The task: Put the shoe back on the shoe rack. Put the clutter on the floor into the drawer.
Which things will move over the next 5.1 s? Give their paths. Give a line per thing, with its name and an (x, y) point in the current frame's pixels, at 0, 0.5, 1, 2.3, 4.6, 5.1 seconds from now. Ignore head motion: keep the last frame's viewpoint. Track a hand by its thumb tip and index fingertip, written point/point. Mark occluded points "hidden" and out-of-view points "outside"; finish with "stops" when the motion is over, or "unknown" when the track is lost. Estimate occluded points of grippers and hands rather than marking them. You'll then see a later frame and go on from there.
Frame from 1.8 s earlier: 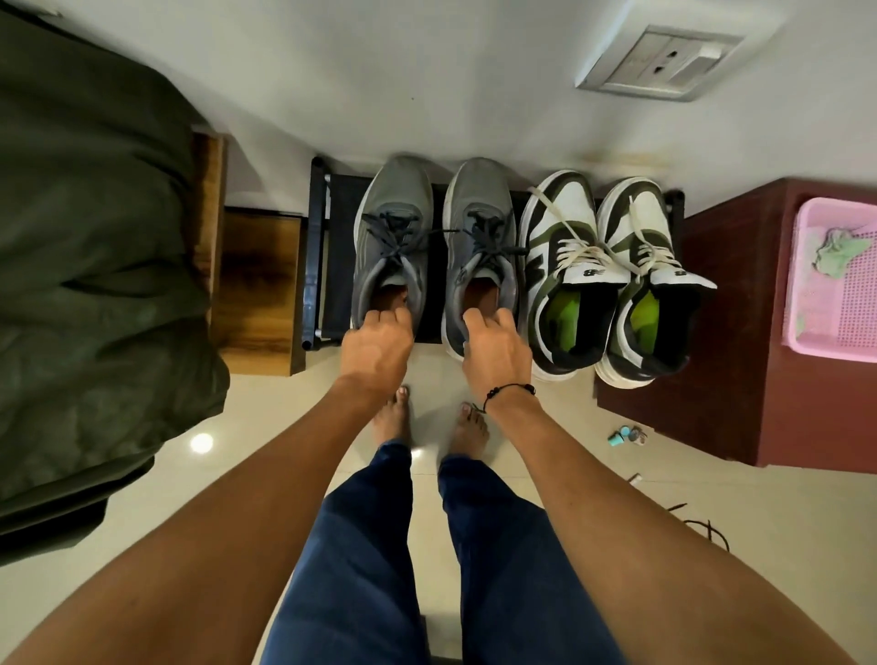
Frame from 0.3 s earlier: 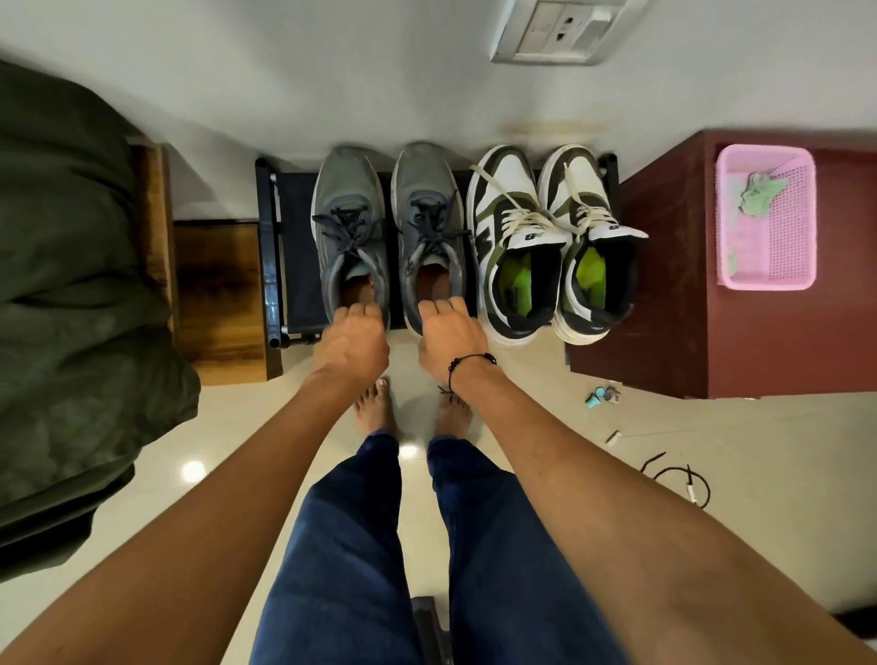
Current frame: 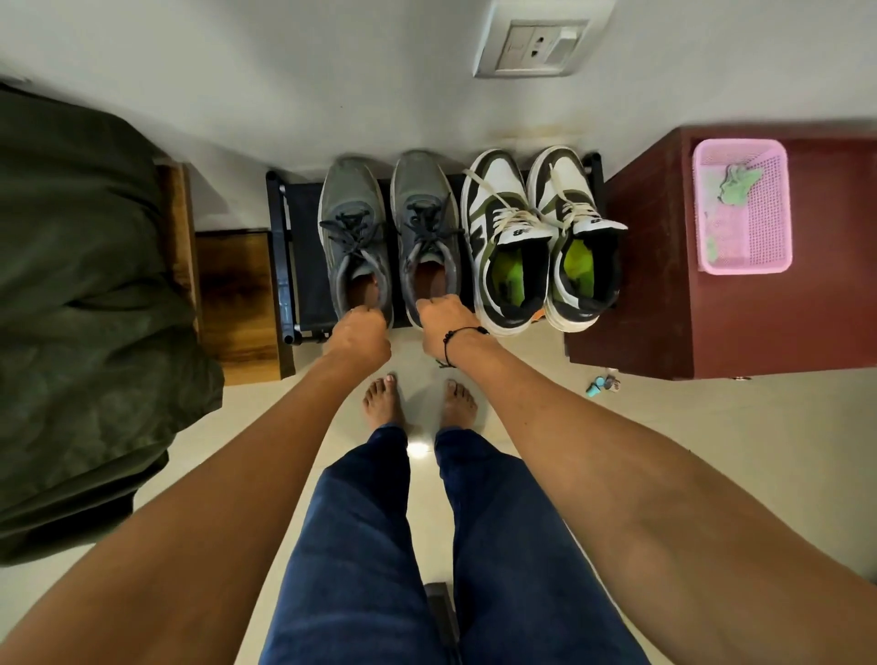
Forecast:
maroon drawer with metal knob: hidden hidden hidden outside (722, 379) (716, 387)
left hand: (379, 337)/(373, 319) (418, 323)/(413, 323) (494, 292)/(499, 305) outside unknown
right hand: (437, 326)/(426, 310) (484, 321)/(464, 308) (566, 302)/(547, 302) outside (738, 428)/(732, 427) (743, 454)/(734, 448)

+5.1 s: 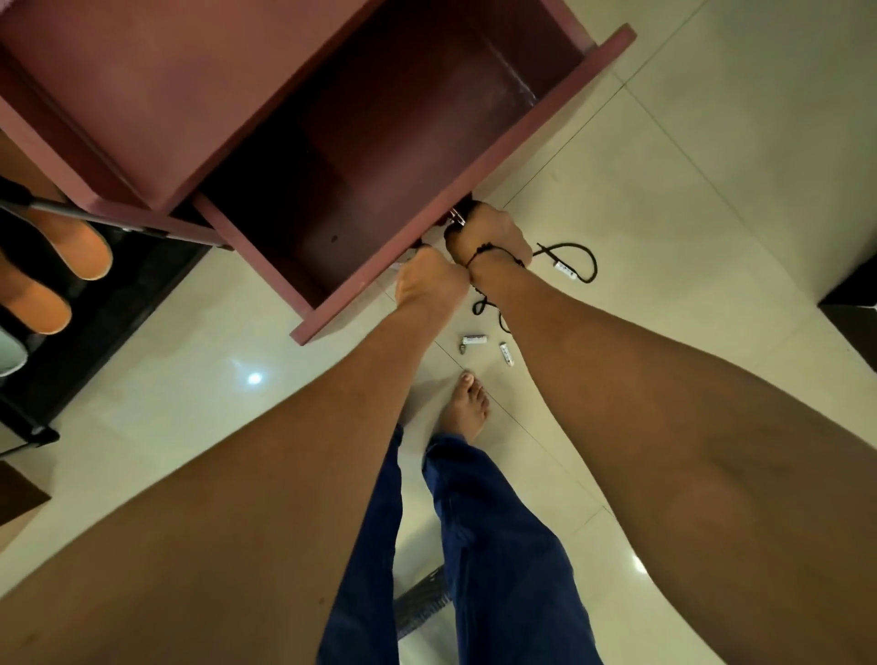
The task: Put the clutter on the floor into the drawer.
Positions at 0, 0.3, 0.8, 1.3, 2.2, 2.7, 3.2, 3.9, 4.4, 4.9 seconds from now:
black shoelace: (540, 252) (540, 252) (540, 252) (540, 252) (540, 252) (516, 261) (554, 255) (640, 294) (727, 408) outside
left hand: (446, 278)/(440, 266) (420, 322)/(428, 308) (429, 296)/(431, 286) (481, 376)/(482, 376) (487, 319)/(485, 315) (454, 312)/(452, 304) (600, 269)/(615, 274) unknown
right hand: (464, 224)/(462, 223) (460, 221)/(462, 220) (476, 249)/(489, 219) (516, 374)/(509, 386) (505, 295)/(506, 302) (484, 278)/(488, 277) (572, 303)/(566, 293) unknown

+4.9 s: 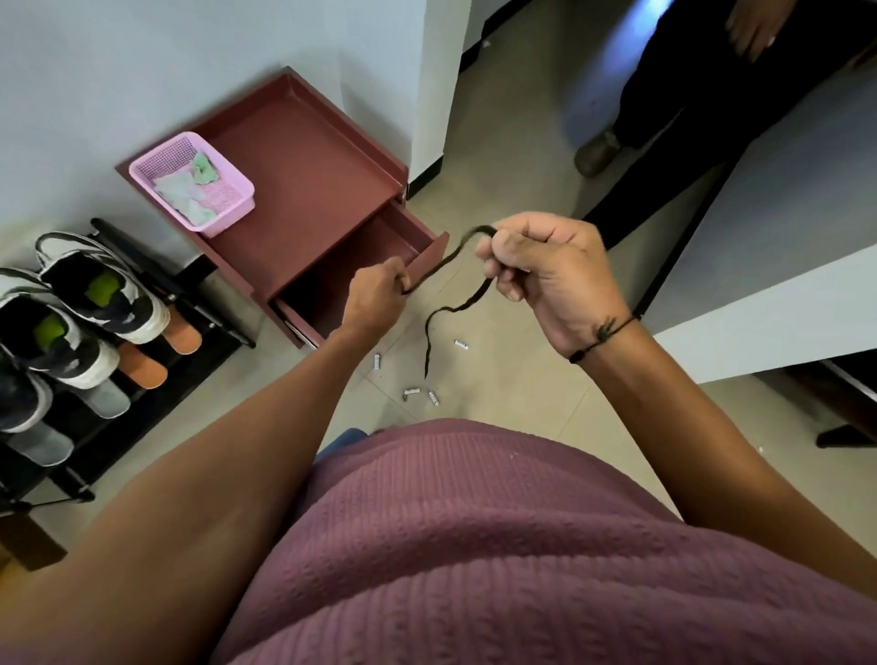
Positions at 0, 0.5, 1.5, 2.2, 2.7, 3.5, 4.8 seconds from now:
black shoelace: (480, 233) (460, 311) (440, 262) (450, 312) (450, 264) (409, 316) (430, 315)
left hand: (386, 289)/(402, 291) (431, 258)/(434, 259) (427, 257)/(422, 251) (421, 237)/(429, 251) (381, 254)/(397, 252) (370, 233)/(388, 250) (417, 248)/(434, 241)
right hand: (485, 242)/(480, 251) (448, 278)/(442, 290) (450, 264)/(442, 272) (436, 278)/(433, 290) (477, 270)/(468, 279) (445, 286)/(436, 302) (449, 251)/(443, 238)

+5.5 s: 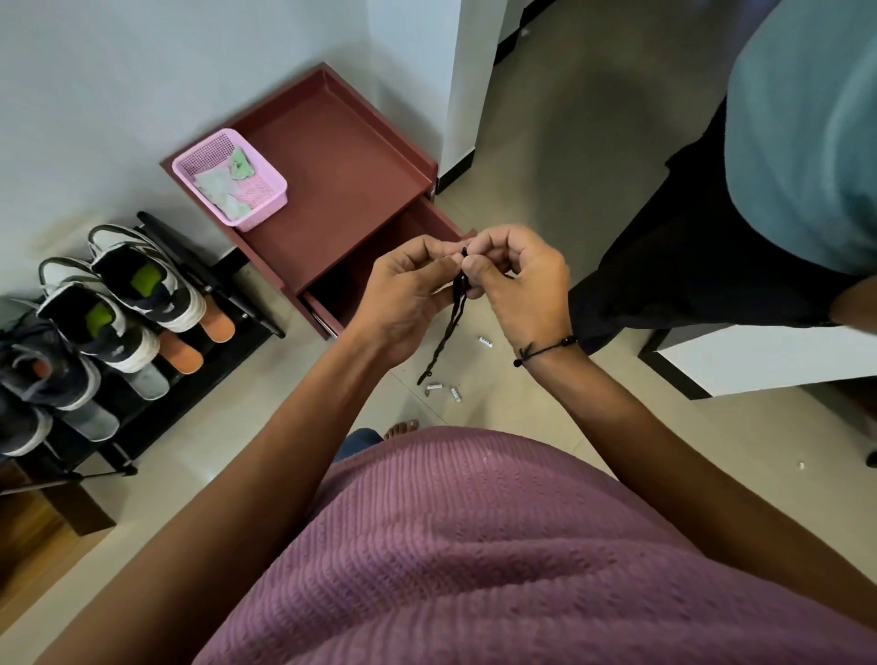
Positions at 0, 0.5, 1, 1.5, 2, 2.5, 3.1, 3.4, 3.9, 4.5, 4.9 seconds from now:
black shoelace: (456, 304) (438, 307) (426, 297) (435, 280) (457, 297) (459, 294) (455, 303) (442, 329) (463, 258) (439, 315) (446, 301)
left hand: (464, 265)/(471, 261) (448, 254)/(462, 262) (383, 260)/(377, 249) (349, 266)/(363, 263) (440, 276)/(442, 269) (411, 296)/(407, 280) (430, 230)/(440, 240) (437, 235)/(440, 240) (442, 238)/(455, 246) (466, 256)/(470, 258) (461, 258)/(478, 263)
right hand: (464, 256)/(471, 252) (450, 259)/(447, 252) (443, 297)/(434, 320) (468, 277)/(461, 314) (475, 295)/(464, 324) (512, 279)/(491, 315) (470, 265)/(472, 300) (467, 262)/(460, 282) (493, 250)/(469, 244) (467, 260)/(459, 248) (487, 254)/(474, 258)

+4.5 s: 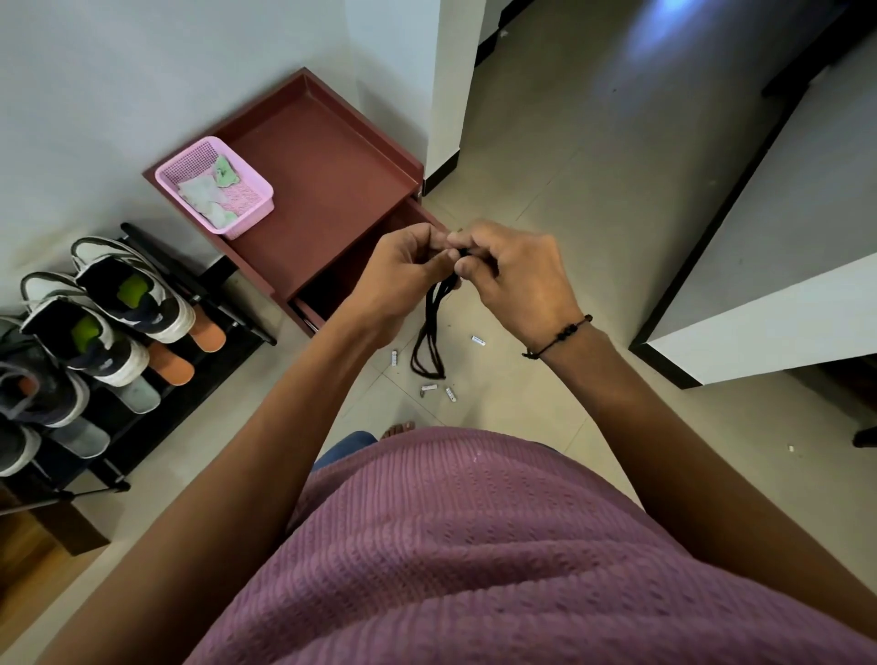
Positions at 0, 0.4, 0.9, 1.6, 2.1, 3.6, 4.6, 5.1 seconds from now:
black shoelace: (433, 313) (439, 299) (480, 259) (445, 272) (436, 285) (368, 300) (359, 301) (365, 308)
left hand: (457, 253)/(462, 255) (452, 256)/(470, 260) (429, 288)/(435, 316) (426, 301)/(439, 310) (447, 283)/(456, 278) (349, 329)/(360, 342) (343, 321)/(343, 322) unknown
right hand: (458, 257)/(450, 246) (477, 251)/(465, 255) (552, 211)/(538, 215) (507, 232)/(499, 229) (447, 278)/(451, 282) (407, 295)/(399, 297) (374, 294)/(374, 298) unknown

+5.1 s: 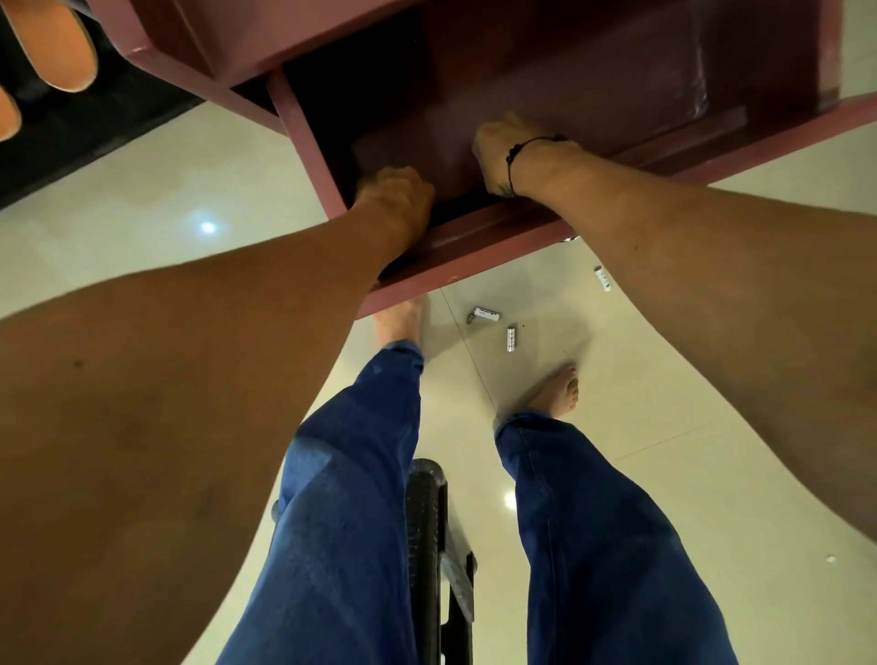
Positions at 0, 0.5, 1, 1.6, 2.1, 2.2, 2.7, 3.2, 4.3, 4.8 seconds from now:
small white battery: (486, 314) (486, 314) (486, 314) (486, 314) (499, 319) (502, 321) (549, 412) (554, 210) (521, 169) hidden
small white battery: (511, 339) (511, 339) (511, 339) (511, 339) (512, 331) (520, 336) (589, 408) (601, 201) (534, 155) hidden

